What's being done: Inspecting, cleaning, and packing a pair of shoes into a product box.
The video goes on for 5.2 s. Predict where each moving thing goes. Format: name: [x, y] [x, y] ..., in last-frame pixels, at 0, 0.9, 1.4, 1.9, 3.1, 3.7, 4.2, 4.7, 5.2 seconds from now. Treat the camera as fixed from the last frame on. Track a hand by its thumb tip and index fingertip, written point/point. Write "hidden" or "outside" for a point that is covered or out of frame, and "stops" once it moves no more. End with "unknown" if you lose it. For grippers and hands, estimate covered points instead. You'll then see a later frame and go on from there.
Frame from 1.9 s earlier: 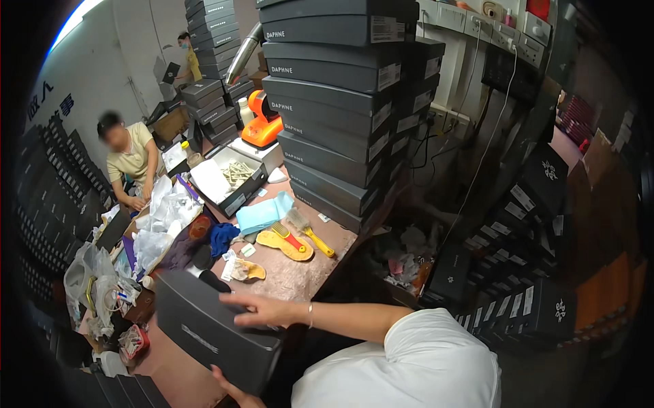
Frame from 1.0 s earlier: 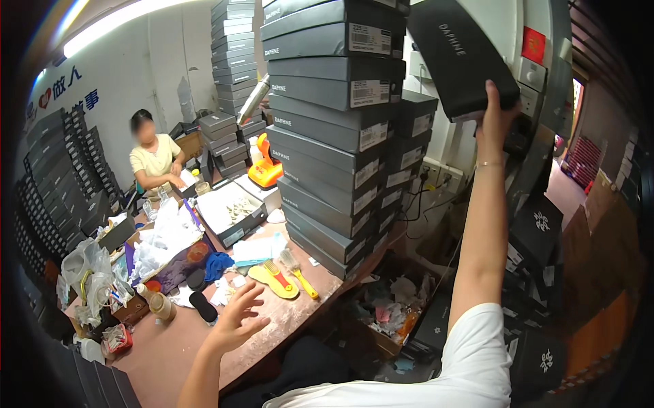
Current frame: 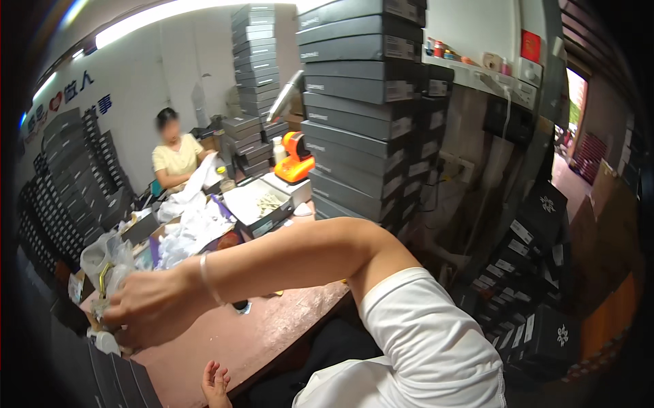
grey shoe box base: hidden hidden hidden [142, 320] [213, 324] stops
grey shoe box lid: hidden hidden hidden [127, 293] [199, 301] stops
light blue label backing strip: [289, 238] [289, 238] [289, 238] [289, 238] [276, 247] [302, 303] [287, 308] [288, 266] [270, 278]
left hand: [219, 371]/[213, 361] [202, 376]/[189, 377] [203, 379]/[188, 379] [134, 389]/[114, 358] [294, 322]/[274, 303] [296, 307]/[294, 300] [289, 307]/[296, 312] [286, 302]/[283, 281] [274, 284]/[284, 279]

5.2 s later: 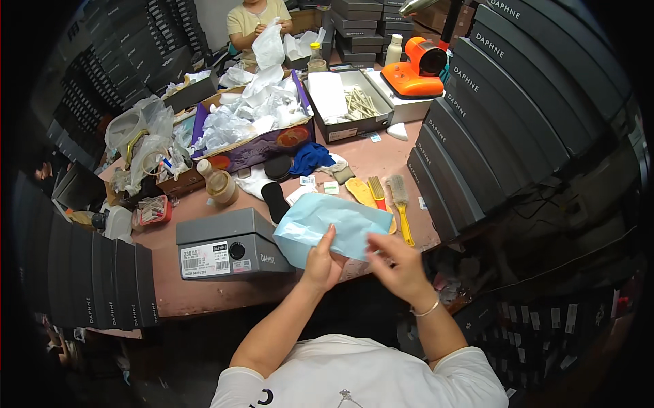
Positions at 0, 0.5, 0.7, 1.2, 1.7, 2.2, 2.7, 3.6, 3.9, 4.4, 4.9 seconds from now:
grey shoe box base: [232, 254] [232, 254] [232, 254] [232, 254] [232, 254] [232, 254] [232, 254] [232, 254] [234, 257] [264, 283] [270, 283]
grey shoe box lid: [223, 225] [223, 225] [223, 225] [223, 225] [223, 225] [223, 225] [223, 225] [223, 225] [219, 226] [229, 260] [234, 258]
light blue label backing strip: [329, 226] [331, 228] [336, 225] [336, 229] [339, 226] [331, 229] [345, 216] [332, 169] stops
white size 230 barcode label: hidden [363, 262] [365, 262] [368, 265] [367, 257] [360, 254] [368, 239] [403, 227] [318, 259] [292, 278] [247, 296]
left hand: [330, 225]/[345, 221] [318, 222]/[353, 228] [314, 217]/[341, 215] [336, 215]/[350, 216] [329, 208]/[348, 208] [338, 221]/[354, 224] [346, 208]/[360, 210] [300, 296]/[277, 260] [182, 253]/[185, 219] [230, 320]/[209, 287] [247, 341]/[214, 290]
right hand: [367, 262]/[368, 232] [369, 247]/[376, 207] [369, 248]/[378, 206] [374, 242]/[377, 220] [382, 241]/[380, 216] [378, 242]/[377, 230] [389, 228]/[391, 223] [415, 223]/[421, 220] [332, 241]/[340, 232] [297, 253]/[303, 239] [251, 273]/[254, 260]

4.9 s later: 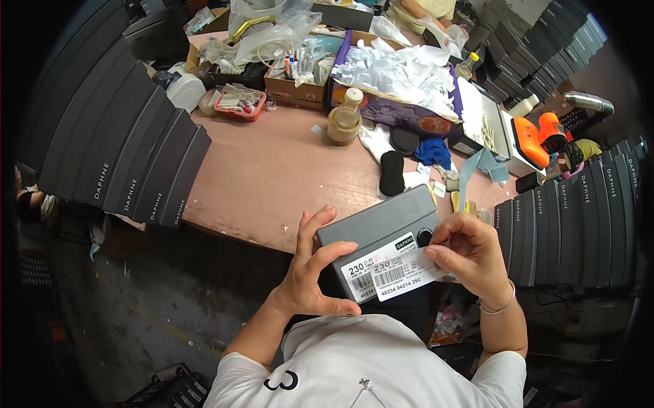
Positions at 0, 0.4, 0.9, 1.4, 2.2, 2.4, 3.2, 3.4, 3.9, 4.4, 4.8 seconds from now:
grey shoe box base: [386, 257] [389, 260] [382, 254] [385, 260] [382, 258] [382, 258] [379, 257] [378, 257] [381, 254] [399, 269] [409, 315]
grey shoe box lid: [376, 218] [375, 218] [374, 218] [373, 221] [373, 220] [372, 220] [371, 219] [371, 218] [376, 218] [387, 222] [353, 253]
white size 230 barcode label: [405, 273] [388, 271] [455, 231] [386, 272] [384, 273] [385, 274] [384, 271] [381, 272] [376, 271] [374, 270] [341, 293]
left hand: [360, 317]/[352, 247] [361, 315]/[353, 245] [361, 308]/[350, 244] [364, 313]/[352, 233] [365, 291]/[353, 234] unknown
right hand: [427, 253]/[437, 242] [407, 246]/[416, 239] [472, 207]/[479, 203] [405, 249]/[415, 242] [401, 249]/[413, 244] [402, 247]/[413, 244] [401, 248]/[411, 242] [399, 248]/[410, 242] [393, 252]/[406, 237] [395, 297]/[403, 244] [398, 273]/[408, 215]

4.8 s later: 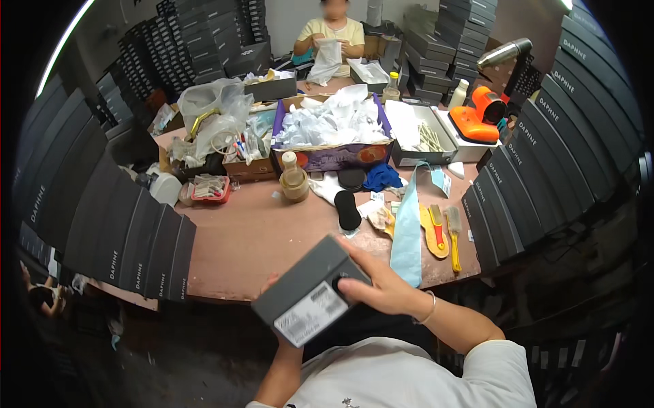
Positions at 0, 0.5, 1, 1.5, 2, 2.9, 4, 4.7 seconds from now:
grey shoe box base: [315, 298] [334, 266] [338, 250] stops
grey shoe box lid: [297, 275] [329, 259] [252, 256] [258, 254] stops
light blue label backing strip: [409, 230] [409, 230] [409, 230] [429, 207] [423, 211] stops
black high-heeled shoe: hidden hidden [341, 269] [341, 269] [365, 246] [287, 240] [287, 240] [263, 236]
black high-heeled shoe: hidden hidden hidden hidden hidden [339, 234] [405, 245] [328, 246]
white tissue paper: hidden hidden [317, 252] [317, 252] [317, 252] [350, 263] [320, 238] [320, 238]
left hand: [271, 291]/[285, 278] [309, 284]/[308, 281] [228, 276]/[226, 264] [297, 283]/[282, 266] [297, 261]/[307, 257] [335, 251]/[332, 239] [279, 232]/[276, 225] [257, 257]/[262, 240]
right hand: [344, 284]/[340, 236] [360, 280]/[369, 253] [340, 276]/[339, 245] [410, 240]/[406, 231] [365, 277]/[378, 261] [352, 304]/[359, 305] [430, 265]/[433, 244] [324, 299]/[315, 260]

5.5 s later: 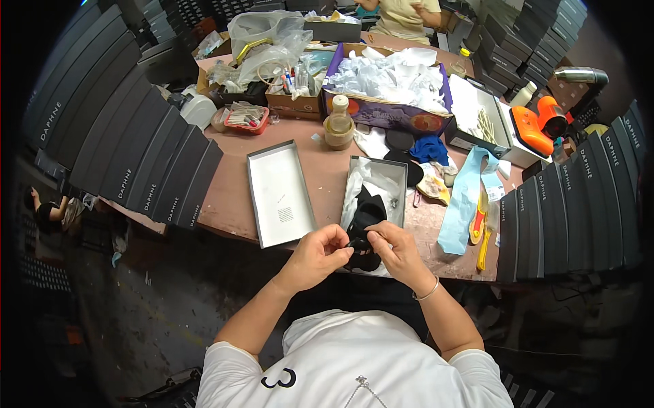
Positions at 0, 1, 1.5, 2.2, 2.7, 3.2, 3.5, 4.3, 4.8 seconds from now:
black high-heeled shoe: [366, 226] [374, 224] [376, 225] [382, 221] [373, 220] [370, 219] [365, 221] [367, 210] [347, 225]
left hand: [351, 249]/[344, 248] [334, 250]/[335, 245] [340, 251]/[342, 249] [342, 259]/[345, 260] [353, 261]/[355, 254] [358, 266]/[349, 260] [359, 269]/[344, 262] [330, 222]/[327, 211] [339, 227]/[359, 235]
right hand: [369, 236]/[366, 232] [363, 266]/[367, 256] [376, 301]/[381, 288] [363, 267]/[361, 273] [382, 274]/[385, 275] [392, 265]/[394, 261] [398, 265]/[400, 259] [334, 272]/[341, 260] [486, 238]/[498, 230]

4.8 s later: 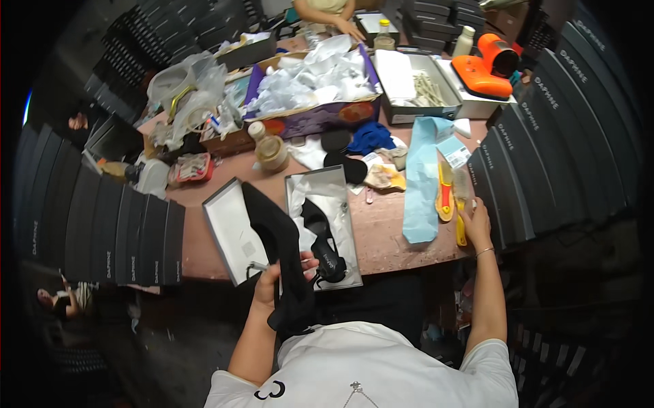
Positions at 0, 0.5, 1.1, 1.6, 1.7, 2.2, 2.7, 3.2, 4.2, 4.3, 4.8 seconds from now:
black high-heeled shoe: [280, 255] [299, 257] [300, 268] [304, 265] [305, 263] [309, 262] [294, 250] [283, 260] [253, 239] [242, 239] [239, 236]
yellow-handled cleaning brush: [463, 207] [470, 185] [327, 234] [324, 211] [328, 215] [326, 191] [327, 253] [321, 236] [343, 172] [297, 210] [364, 233]
left hand: [279, 256]/[306, 256] [298, 261]/[316, 266] [300, 287]/[285, 248] [300, 285]/[277, 245] [296, 285]/[269, 247] [277, 285]/[300, 273] [282, 297]/[277, 265] [277, 307]/[261, 277] [251, 277]/[241, 248] [239, 264]/[237, 243] [226, 255]/[259, 241]
right hand: [461, 209]/[474, 196] [462, 208]/[471, 184] [392, 214]/[365, 198] [318, 219]/[323, 203] [313, 222]/[319, 225] [331, 196]/[325, 187] [376, 224]/[357, 212] [354, 260]/[334, 240] [354, 200]/[337, 180] [331, 233]/[311, 209] [368, 277]/[370, 235]

